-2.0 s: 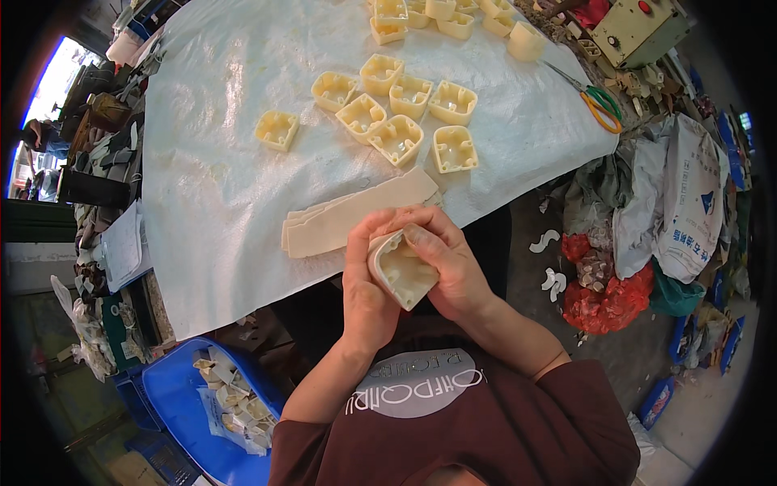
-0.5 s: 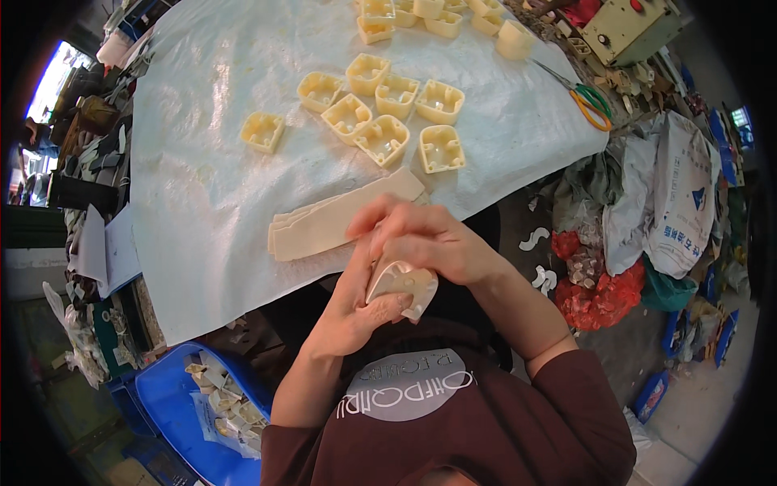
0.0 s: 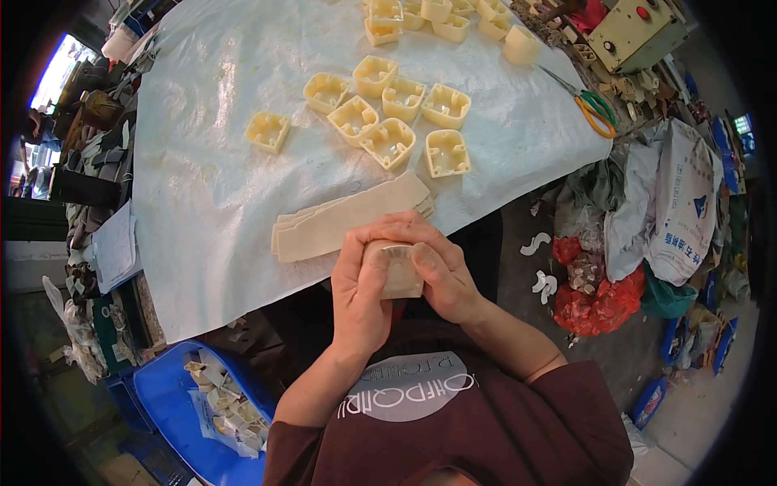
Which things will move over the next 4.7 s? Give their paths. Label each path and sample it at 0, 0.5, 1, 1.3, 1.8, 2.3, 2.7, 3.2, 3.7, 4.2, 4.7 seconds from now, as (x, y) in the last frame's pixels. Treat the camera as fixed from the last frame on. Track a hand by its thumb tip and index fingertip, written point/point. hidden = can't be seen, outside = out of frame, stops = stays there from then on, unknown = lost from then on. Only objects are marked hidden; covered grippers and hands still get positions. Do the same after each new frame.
beige-wrapped plastic heel block: (395, 270) (358, 277) (238, 330) (204, 354) hidden hidden hidden hidden hidden hidden hidden
cream plastic heel block: (267, 131) (267, 131) (267, 131) (267, 131) (267, 131) (267, 131) (267, 131) (266, 128) (253, 215) (350, 277) (356, 277)
beige leather strip: (352, 216) (352, 216) (352, 216) (352, 216) (339, 219) (344, 202) (576, 155) (578, 201) (454, 245) (409, 288) (407, 282)
left hand: (377, 252)/(384, 231) (373, 291)/(354, 259) (224, 324)/(260, 298) (192, 370)/(199, 348) (200, 388)/(179, 389) (336, 261)/(342, 240) (312, 233)/(317, 206) (269, 137)/(258, 117) (270, 233)/(255, 179) (361, 299)/(355, 263) (367, 298)/(360, 261)
right hand: (413, 258)/(379, 230) (389, 307)/(374, 233) (348, 245)/(349, 227) (348, 238)/(345, 220) (342, 230)/(342, 221) (351, 196)/(353, 190) (614, 140)/(611, 125) (609, 191)/(598, 179) (455, 262)/(460, 236) (378, 302)/(399, 283) (380, 296)/(399, 280)

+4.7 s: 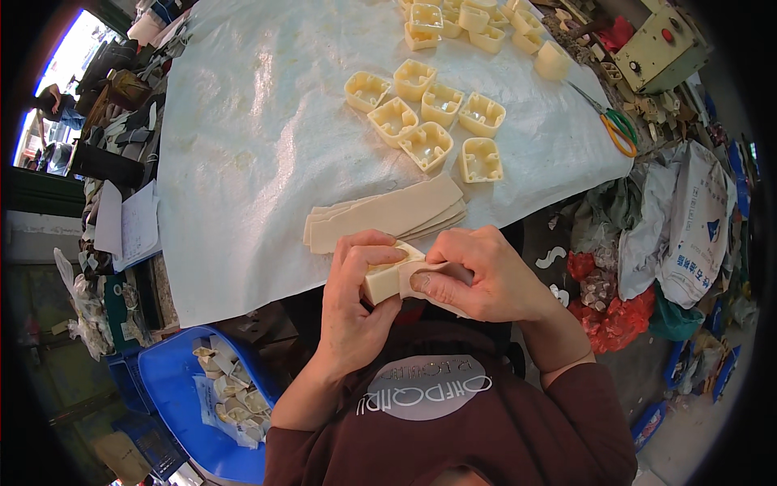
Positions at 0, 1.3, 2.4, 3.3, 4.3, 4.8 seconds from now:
cream plastic heel block: (390, 272) (393, 294) (407, 291) (414, 298) (427, 275) (428, 286)
beige leather strip: (435, 282) (460, 266) (473, 246) (455, 276) (446, 263) hidden
left hand: (397, 294)/(397, 257) (405, 346)/(391, 320) (418, 331)/(396, 312) (417, 349)/(406, 304) (446, 304)/(430, 253) (425, 335)/(424, 230)
right hand: (415, 291)/(434, 278) (465, 260)/(443, 250) (451, 270)/(431, 254) (448, 270)/(451, 260) (455, 303)/(430, 212) (450, 315)/(410, 225)

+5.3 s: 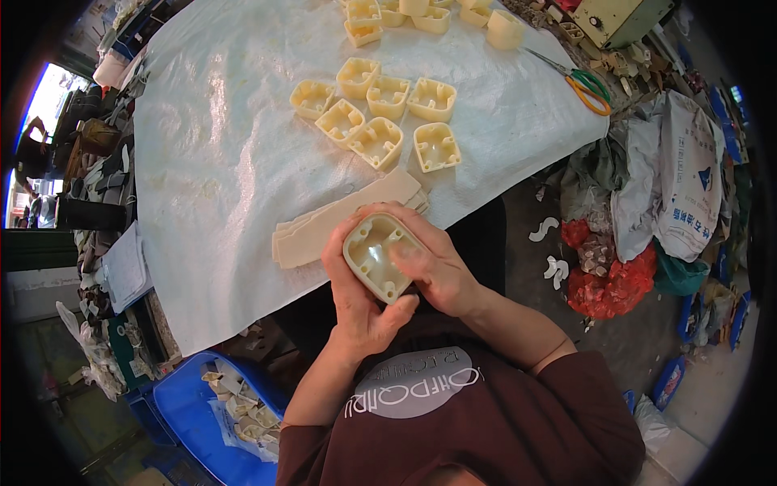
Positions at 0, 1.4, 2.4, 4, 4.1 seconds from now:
cream plastic heel block: (384, 255) (376, 286) (360, 256) (399, 296) (399, 293)
left hand: (410, 300)/(345, 213) (351, 262)/(371, 219) (289, 250)/(334, 204) (408, 296)/(409, 245) (406, 291)/(407, 242)
right hand: (394, 260)/(363, 212) (392, 309)/(364, 244) (381, 300)/(359, 236) (392, 272)/(383, 267) (392, 270)/(379, 262)

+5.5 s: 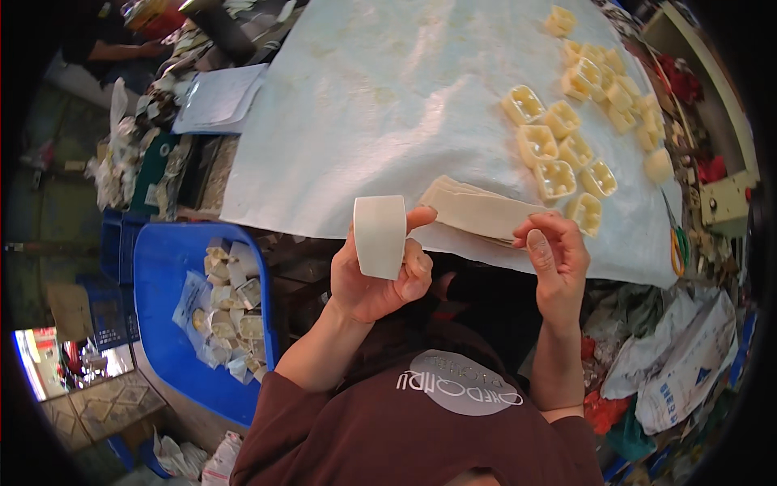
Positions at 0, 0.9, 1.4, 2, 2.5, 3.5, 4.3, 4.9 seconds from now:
cream plastic heel block: (380, 236) (207, 321) hidden hidden hidden hidden hidden hidden
stack of cream plastic heel blocks: (658, 166) (658, 166) (658, 166) (658, 166) (652, 165) (665, 126) (673, 160) (511, 13)
stack of cream plastic heel blocks: hidden (578, 86) (578, 86) (578, 86) (578, 86) (578, 80) (502, 14) (246, 139)
left hand: (351, 219)/(432, 210) (222, 306)/(203, 310) (266, 211)/(243, 190) (377, 170)/(379, 122) (554, 105)/(578, 64) (569, 100)/(586, 66) (510, 22)/outside (264, 163)/(235, 115)
right hand: (528, 238)/(530, 219) (506, 234)/(519, 210) (596, 224)/(613, 203) (642, 203)/(676, 192) (638, 178)/(668, 164) (645, 131)/(678, 128) (674, 155)/(685, 171) (504, 30)/(539, 0)

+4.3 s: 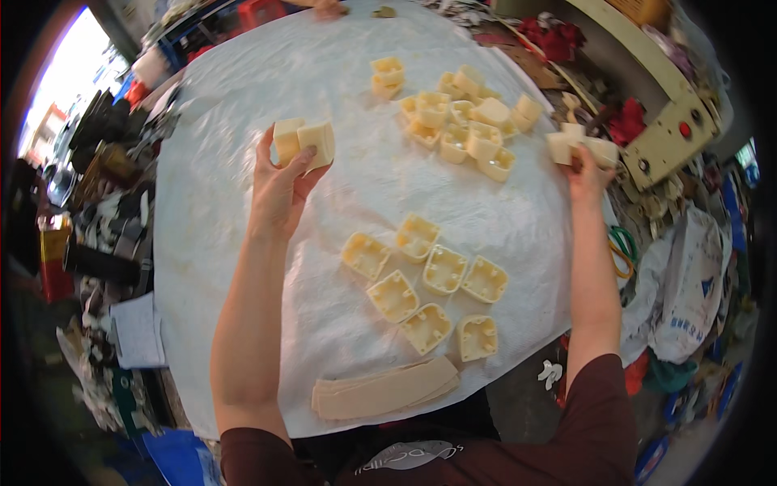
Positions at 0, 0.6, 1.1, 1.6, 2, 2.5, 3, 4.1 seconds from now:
stack of cream plastic heel blocks: (582, 148) (292, 174) (176, 338) (169, 340) (203, 363) (206, 380) stops
stack of cream plastic heel blocks: (303, 142) (175, 378) (182, 374) (167, 377) stops
stack of cream plastic heel blocks: (526, 113) (526, 113) (526, 113) (526, 113) (526, 113) (526, 113) (526, 113) (502, 87)
left hand: (313, 151)/(282, 126) (196, 389)/(154, 363) (204, 379)/(158, 370) (195, 381)/(176, 369) (176, 380)/(166, 365) (151, 378)/(135, 360) (305, 198)/(308, 145) (379, 83)/(362, 74)
right hand: (580, 145)/(600, 148) (288, 211)/(312, 126) (192, 357)/(162, 317) (173, 352)/(165, 318) (224, 390)/(195, 355) (218, 383)/(173, 331) (536, 138)/(556, 112) (491, 114)/(506, 79)

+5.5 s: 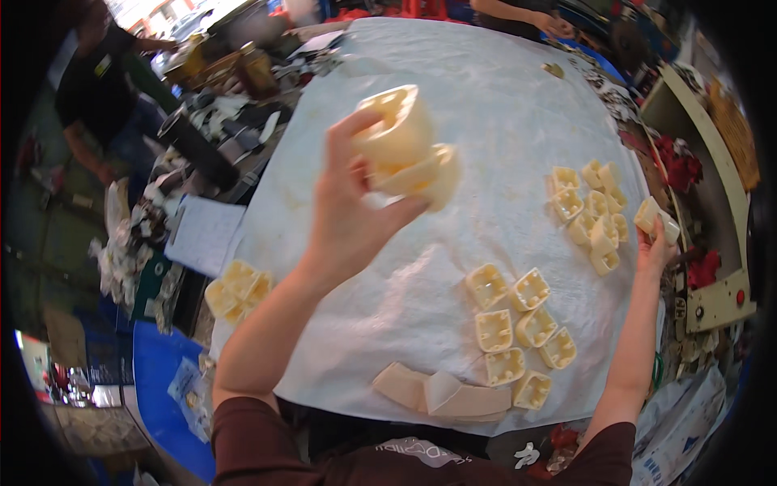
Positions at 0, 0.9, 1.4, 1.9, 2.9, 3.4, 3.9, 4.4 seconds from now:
stack of cream plastic heel blocks: (266, 321) (266, 321) (266, 321) (234, 337) (307, 354) hidden hidden hidden
stack of cream plastic heel blocks: (404, 146) (204, 329) (200, 326) (195, 331) (254, 374) hidden hidden hidden
stack of cream plastic heel blocks: (656, 221) (298, 258) (292, 254) (285, 290) (285, 290) hidden hidden hidden
cream plastic heel block: (605, 234) hidden hidden hidden (604, 241) (643, 229) (635, 225) (617, 234)
left hand: (421, 200)/(375, 120) (229, 347)/(197, 321) (225, 341)/(176, 318) (222, 345)/(179, 319) (471, 271)/(508, 222) (547, 215)/(571, 187) stops
right hand: (652, 212)/(664, 214) (291, 292)/(290, 258) (275, 299)/(287, 259) (255, 375)/(233, 345) (584, 246)/(606, 227) (623, 232)/(632, 227) (626, 226)/(633, 225) (588, 259)/(618, 222)

